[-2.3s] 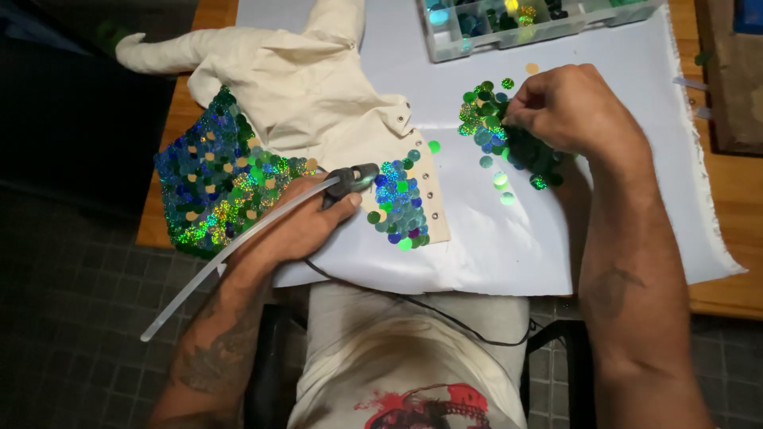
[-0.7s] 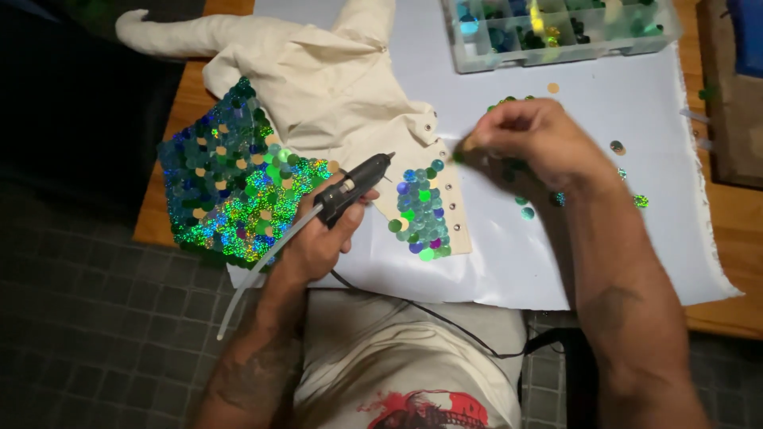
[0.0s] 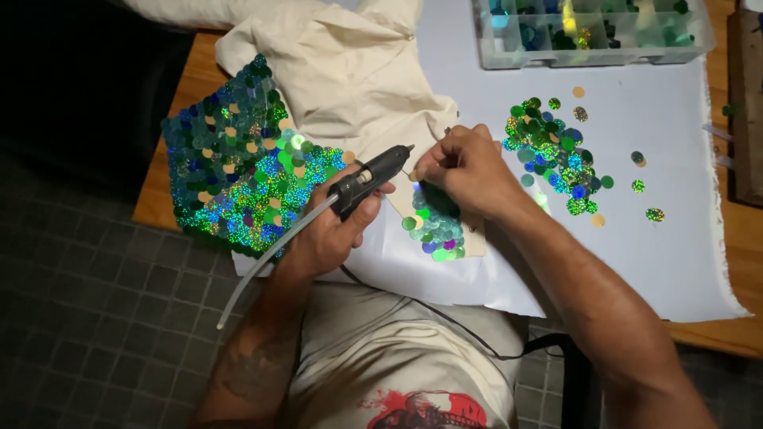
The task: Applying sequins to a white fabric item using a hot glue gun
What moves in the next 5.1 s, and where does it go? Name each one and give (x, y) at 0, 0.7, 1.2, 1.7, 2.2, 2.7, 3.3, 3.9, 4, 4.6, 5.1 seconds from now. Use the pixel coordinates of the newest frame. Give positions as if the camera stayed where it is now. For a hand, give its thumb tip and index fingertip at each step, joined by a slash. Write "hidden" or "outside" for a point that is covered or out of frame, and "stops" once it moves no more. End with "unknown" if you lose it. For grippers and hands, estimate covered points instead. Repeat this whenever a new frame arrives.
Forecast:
black hot glue gun: (370, 180) (368, 179) (368, 180) (369, 179) (370, 180) (374, 224) (379, 221) (378, 217) (378, 218) (382, 217) (384, 226)
green glitter sequin: hidden hidden hidden hidden hidden hidden (542, 118) (513, 155) (515, 157) (501, 163) (468, 175)
left hand: (379, 197)/(391, 192) (379, 198)/(391, 192) (379, 200)/(391, 193) (380, 199)/(394, 192) (378, 196)/(391, 195) (382, 242)/(365, 246) (383, 245)/(372, 234) (383, 241)/(370, 231) (383, 242)/(372, 230) (383, 241)/(363, 237) (388, 243)/(361, 254)
right hand: (417, 176)/(419, 173) (422, 162)/(428, 156) (443, 174)/(422, 177) (442, 179)/(423, 180) (555, 127)/(552, 117) (553, 134)/(559, 144) (552, 122)/(546, 120) (516, 152)/(510, 142) (516, 151)/(511, 145) (508, 157)/(502, 154) (477, 178)/(475, 175)

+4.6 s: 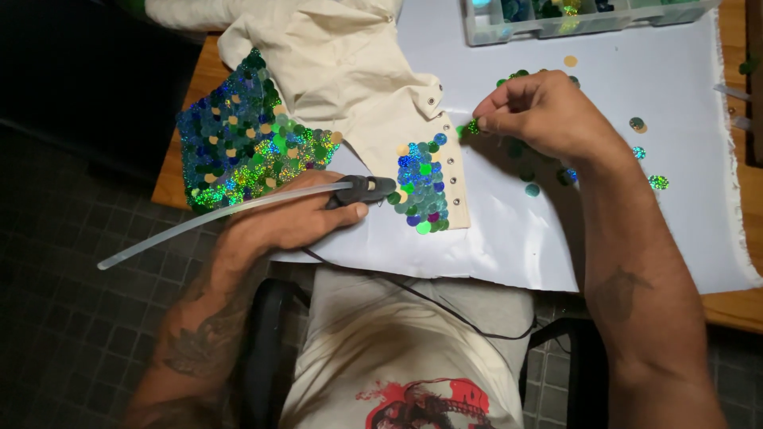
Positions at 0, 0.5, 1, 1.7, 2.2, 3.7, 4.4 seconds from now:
black hot glue gun: (362, 188) (359, 193) (325, 169) (329, 172) (328, 172) (340, 180) (341, 182)
green glitter sequin: (470, 127) (439, 142) (394, 185) stops
left hand: (362, 210)/(348, 210) (361, 209)/(338, 220) (332, 192)/(347, 180) (337, 189)/(352, 182) (337, 188)/(351, 181) (347, 196)/(357, 196) (349, 197)/(358, 198)
right hand: (482, 124)/(477, 122) (452, 147)/(451, 144) (395, 181)/(398, 177) (395, 188)/(401, 183) (525, 151)/(508, 136) (513, 169)/(513, 158) (465, 229)/(486, 184)

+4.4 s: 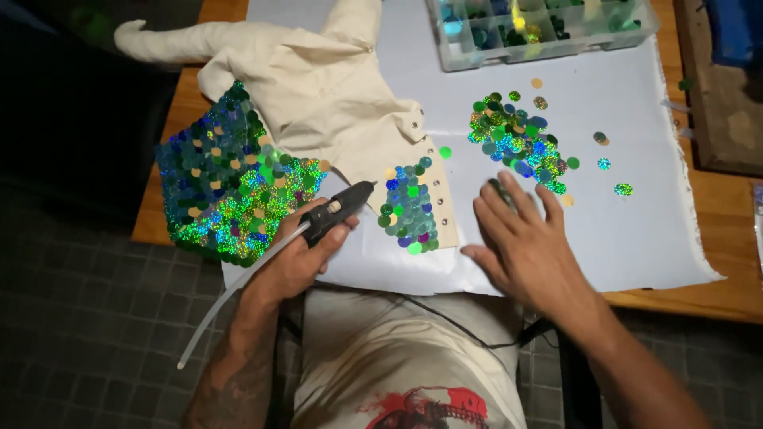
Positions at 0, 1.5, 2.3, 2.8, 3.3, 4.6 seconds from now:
black hot glue gun: (337, 211) (347, 214) (350, 211) (353, 207) (349, 209) (318, 201)
dark green sequin: (503, 193) (445, 149) (419, 166) (402, 172) (398, 181) hidden
left hand: (347, 225)/(355, 224) (344, 231)/(328, 240) (352, 231)/(330, 237) (355, 225)/(329, 239) (348, 227)/(330, 240) (327, 217)/(344, 206)
right hand: (460, 247)/(475, 202) (456, 155)/(459, 149) (420, 162)/(418, 161) (410, 171)/(410, 172) (401, 182)/(404, 182) (378, 199)/(381, 192)

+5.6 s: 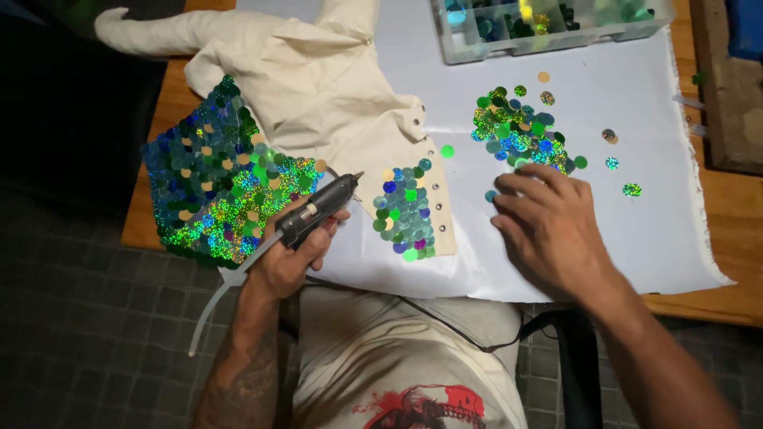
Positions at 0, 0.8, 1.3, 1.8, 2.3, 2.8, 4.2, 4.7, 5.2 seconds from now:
black hot glue gun: (318, 209) (319, 210) (339, 218) (348, 208) (351, 209) (352, 202) (317, 200) stops
teal glitter sequin: (491, 197) hidden hidden (392, 156) (400, 158) (397, 166) (375, 197) stops
left hand: (326, 229)/(342, 217) (331, 228)/(341, 214) (347, 237)/(324, 244) (349, 226)/(336, 235) (360, 224)/(337, 239) (357, 216)/(338, 235) (326, 217)/(346, 210) stops
right hand: (493, 219)/(495, 202) (487, 304)/(480, 285) (503, 280)/(484, 263) (401, 153)/(400, 146) (408, 156)/(402, 149) (403, 162)/(400, 160) (376, 189)/(380, 184) (374, 192)/(382, 186) (567, 120)/(560, 113)

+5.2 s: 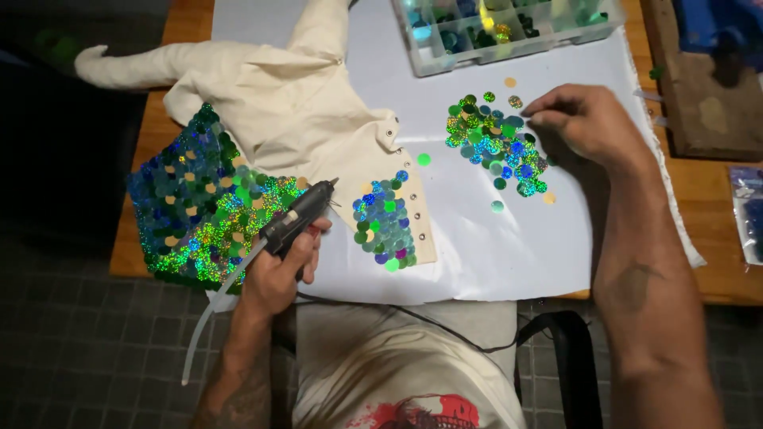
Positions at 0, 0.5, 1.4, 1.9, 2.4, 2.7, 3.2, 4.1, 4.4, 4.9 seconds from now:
black hot glue gun: (298, 217) (297, 217) (322, 221) (328, 212) (332, 207) (327, 208) (324, 208) (308, 210) (278, 210) (282, 211)
blue-green shiny sequin: hidden (518, 122) (521, 117) (523, 123) (522, 128) (523, 127) (530, 112) hidden hidden (351, 196)
left hand: (306, 233)/(329, 226) (304, 237)/(327, 226) (332, 236)/(320, 243) (338, 228)/(329, 231) (340, 226)/(318, 239) (340, 225)/(314, 237) (330, 227)/(321, 233) (318, 224)/(306, 236) (295, 224)/(309, 212) (295, 226)/(310, 212)
right hand: (533, 119)/(526, 113) (523, 119)/(522, 121) (528, 120)/(526, 109) (539, 122)/(526, 115) (534, 123)/(528, 119) (535, 127)/(533, 122) (545, 105)/(537, 110) (497, 115)/(489, 114) (371, 193)/(374, 190) (349, 192)/(357, 191)

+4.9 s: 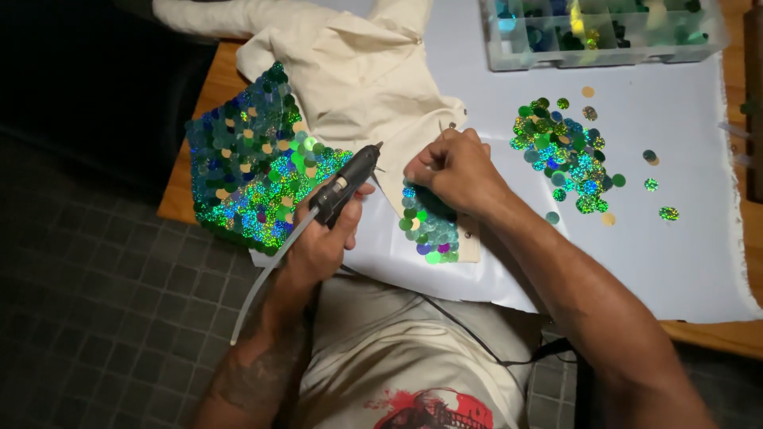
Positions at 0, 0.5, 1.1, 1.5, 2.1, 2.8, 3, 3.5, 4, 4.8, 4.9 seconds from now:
black hot glue gun: (346, 185) (348, 186) (347, 185) (346, 186) (346, 187) (368, 200) (376, 195) (370, 192) (366, 190) (354, 192) (354, 194)
emerald green sequin: (552, 218) (552, 218) (552, 218) (552, 218) (552, 218) (552, 218) (552, 218) (552, 218) (552, 218) (539, 254) (532, 271)
left hand: (358, 202)/(371, 191) (361, 204)/(372, 192) (359, 203)/(373, 191) (360, 204)/(373, 192) (361, 205)/(373, 193) (375, 220)/(384, 188) (389, 209)/(394, 205) (385, 205)/(387, 194) (374, 200)/(383, 194) (363, 204)/(379, 203) (365, 208)/(377, 206)
right hand: (408, 178)/(415, 178) (423, 168)/(423, 158) (436, 196)/(410, 185) (437, 186)/(410, 189) (430, 182)/(417, 176) (441, 199)/(429, 162) (437, 201)/(423, 165) (437, 210)/(416, 174) (430, 244)/(412, 218) (517, 311)/(534, 270) (530, 308)/(532, 289)

